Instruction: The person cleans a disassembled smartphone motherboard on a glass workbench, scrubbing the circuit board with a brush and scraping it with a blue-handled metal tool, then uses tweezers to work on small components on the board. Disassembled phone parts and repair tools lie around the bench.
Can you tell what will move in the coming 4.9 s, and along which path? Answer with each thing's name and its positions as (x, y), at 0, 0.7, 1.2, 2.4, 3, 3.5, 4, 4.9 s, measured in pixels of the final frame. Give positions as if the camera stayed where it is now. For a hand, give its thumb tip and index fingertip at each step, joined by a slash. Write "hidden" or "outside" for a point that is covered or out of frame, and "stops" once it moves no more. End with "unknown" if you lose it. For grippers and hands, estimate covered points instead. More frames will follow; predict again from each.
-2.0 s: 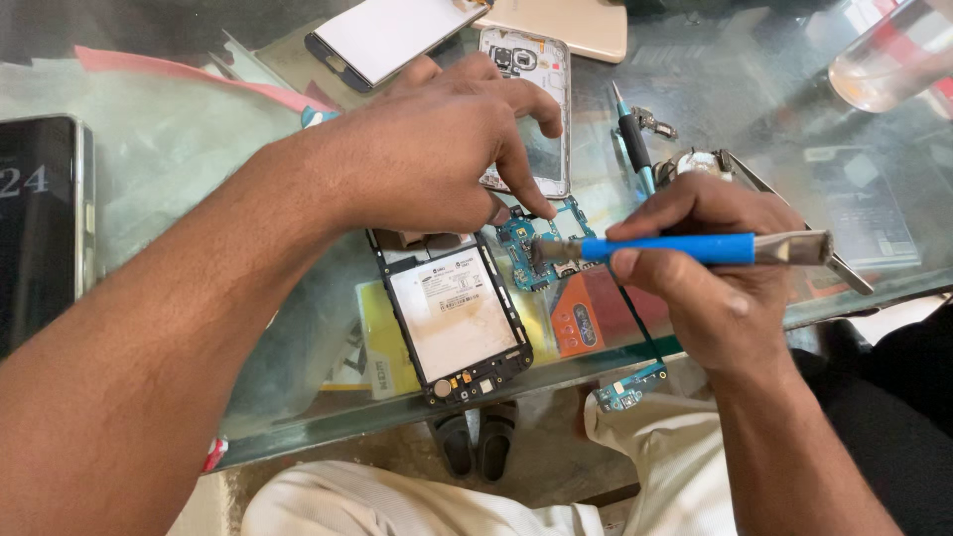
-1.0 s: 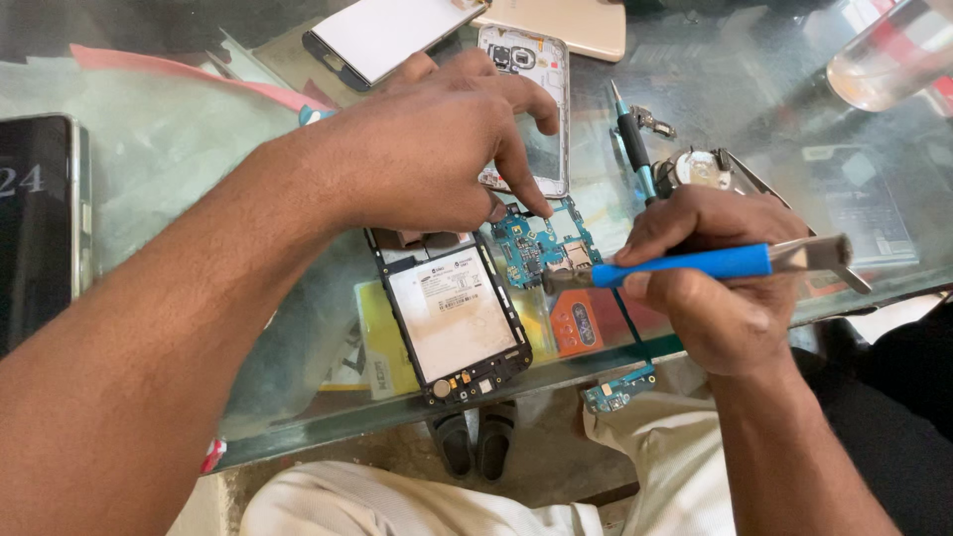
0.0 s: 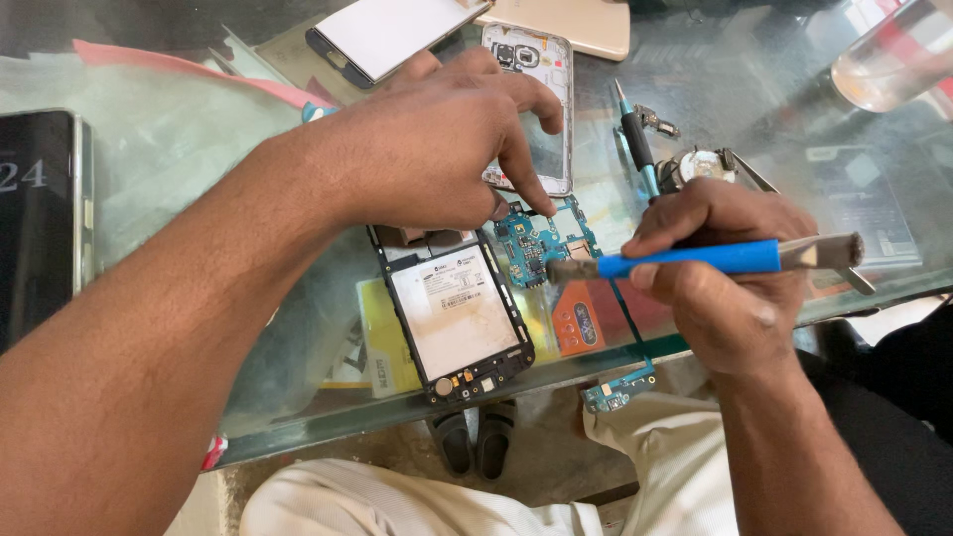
blue double-ended brush: (700, 261) (689, 261) (682, 264) (684, 243) (704, 242) (712, 237) (697, 246) (679, 265)
left hand: (469, 205)/(533, 211) (468, 207)/(541, 209) (472, 209)/(536, 210) (468, 201)/(537, 211) (470, 207)/(543, 210) (466, 207)/(539, 210) (467, 208)/(541, 212) (510, 263)/(539, 224)
right hand: (644, 269)/(640, 257) (639, 268)/(631, 256) (635, 267)/(629, 257) (643, 249)/(642, 238) (645, 242)/(645, 236) (657, 237)/(651, 232) (651, 250)/(649, 234) (637, 274)/(633, 258)

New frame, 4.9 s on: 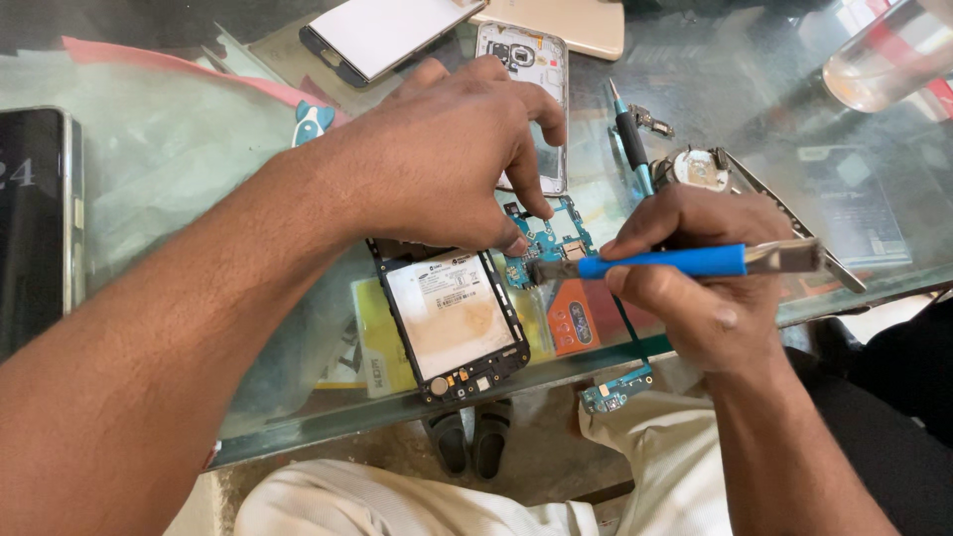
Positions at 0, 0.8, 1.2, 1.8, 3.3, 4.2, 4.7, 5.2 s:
blue double-ended brush: (673, 264) (675, 278) (667, 281) (657, 271) (711, 247) (688, 234) (722, 237) (705, 233)
right hand: (632, 272)/(628, 257) (631, 283)/(620, 268) (638, 294)/(627, 282) (625, 291)/(611, 266) (666, 250)/(657, 247) (656, 233)/(656, 228) (673, 219)/(665, 229) (667, 218)/(659, 223)

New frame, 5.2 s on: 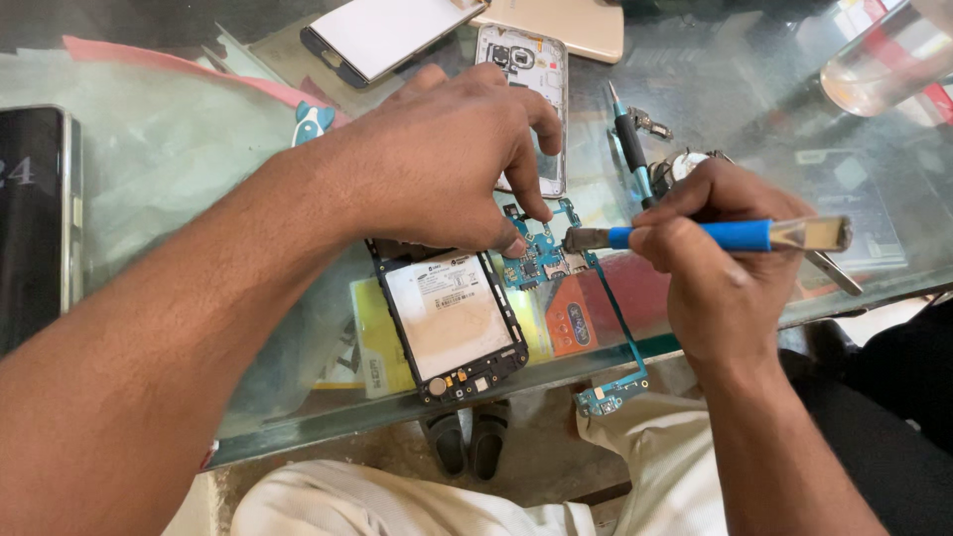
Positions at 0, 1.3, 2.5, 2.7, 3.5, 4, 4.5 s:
blue double-ended brush: (703, 235) (721, 236) (712, 254) (694, 253) (707, 241) (708, 246) (704, 250)
right hand: (666, 220)/(658, 225) (677, 217)/(666, 233) (660, 250)/(658, 250) (647, 251)/(648, 249) (668, 227)/(665, 244) (665, 227)/(664, 243) (655, 234)/(654, 242)

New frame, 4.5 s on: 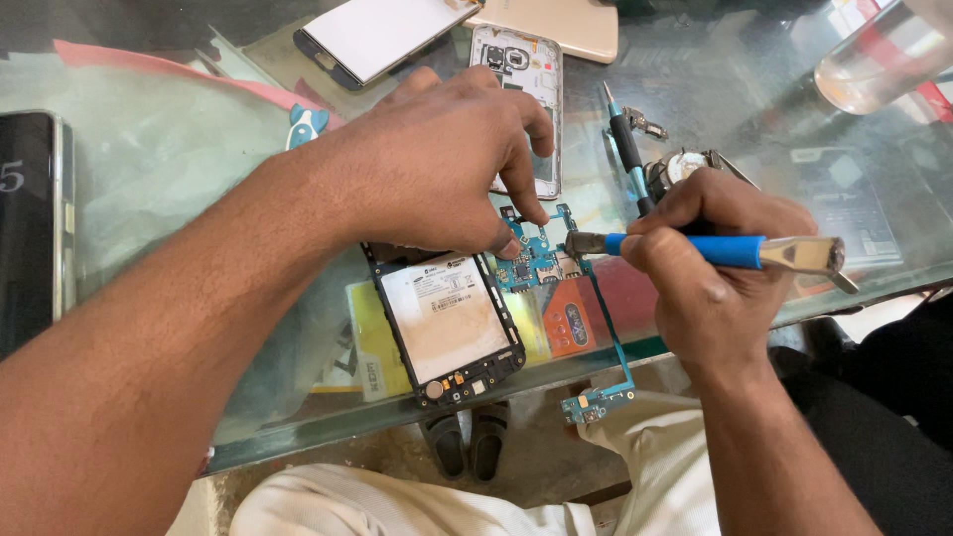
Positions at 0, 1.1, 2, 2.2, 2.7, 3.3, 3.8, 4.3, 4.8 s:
blue double-ended brush: (700, 249) (716, 244) (698, 288) (680, 303) (673, 309) (685, 300) (674, 320) (686, 321) (670, 307)
right hand: (651, 233)/(650, 241) (615, 241)/(611, 227) (627, 266)/(652, 253) (616, 273)/(640, 266) (616, 280)/(636, 272) (625, 275)/(645, 272) (617, 288)/(637, 275) (630, 281)/(648, 270) (614, 288)/(631, 274)

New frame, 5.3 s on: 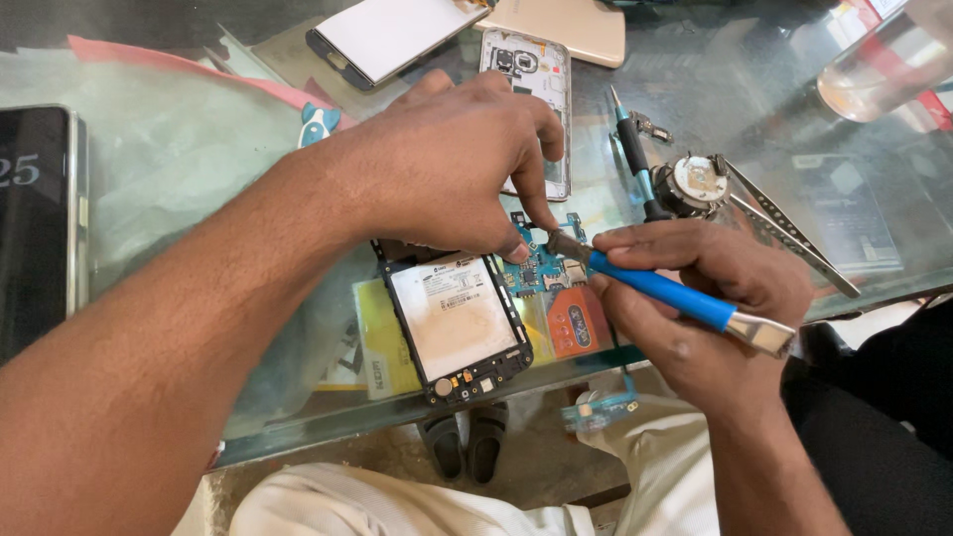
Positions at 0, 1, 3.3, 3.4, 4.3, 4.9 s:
blue double-ended brush: (666, 290) (674, 263) (614, 235) stops
left hand: (503, 266)/(542, 228) (485, 248)/(543, 227) unknown
right hand: (617, 272)/(626, 256) (637, 241)/(662, 234) (576, 498)/(564, 450) (564, 483)/(560, 446) (546, 513)/(543, 480) (679, 434)/(698, 369)

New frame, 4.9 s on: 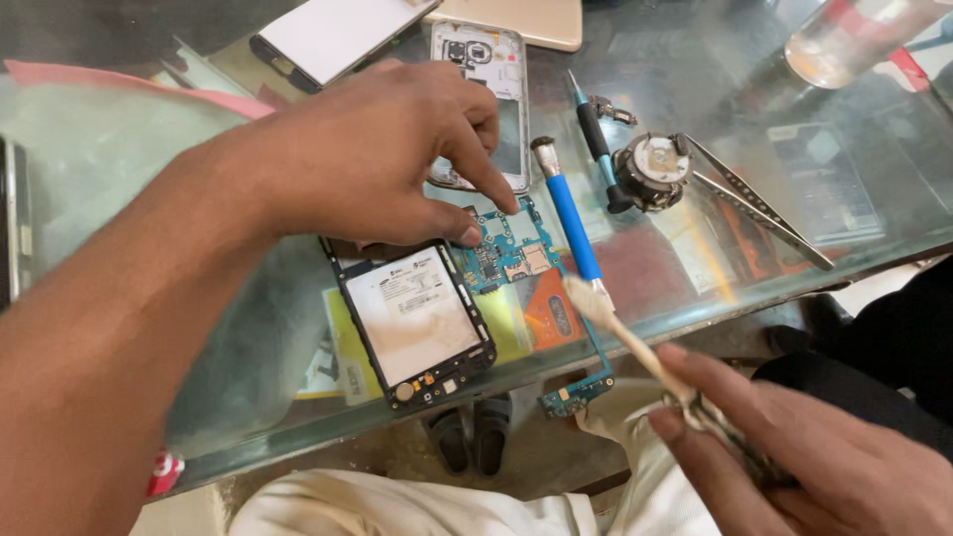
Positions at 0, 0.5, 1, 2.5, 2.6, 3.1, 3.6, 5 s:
cream toothbrush: (663, 372) (580, 336) (603, 321) (604, 283) (597, 271) (607, 287) (596, 298) (547, 298)
left hand: (466, 246)/(506, 214) (480, 254)/(508, 226) (479, 255)/(508, 222) (477, 244)/(491, 210) (474, 237)/(480, 200) (483, 238)/(501, 203) (477, 242)/(501, 208) (456, 218)/(503, 217)
right hand: (666, 419)/(682, 353) (606, 381)/(591, 315) (622, 396)/(607, 322) (623, 342)/(610, 285) (621, 330)/(607, 280) (608, 354)/(599, 294) (600, 351)/(587, 287) (564, 357)/(539, 283)

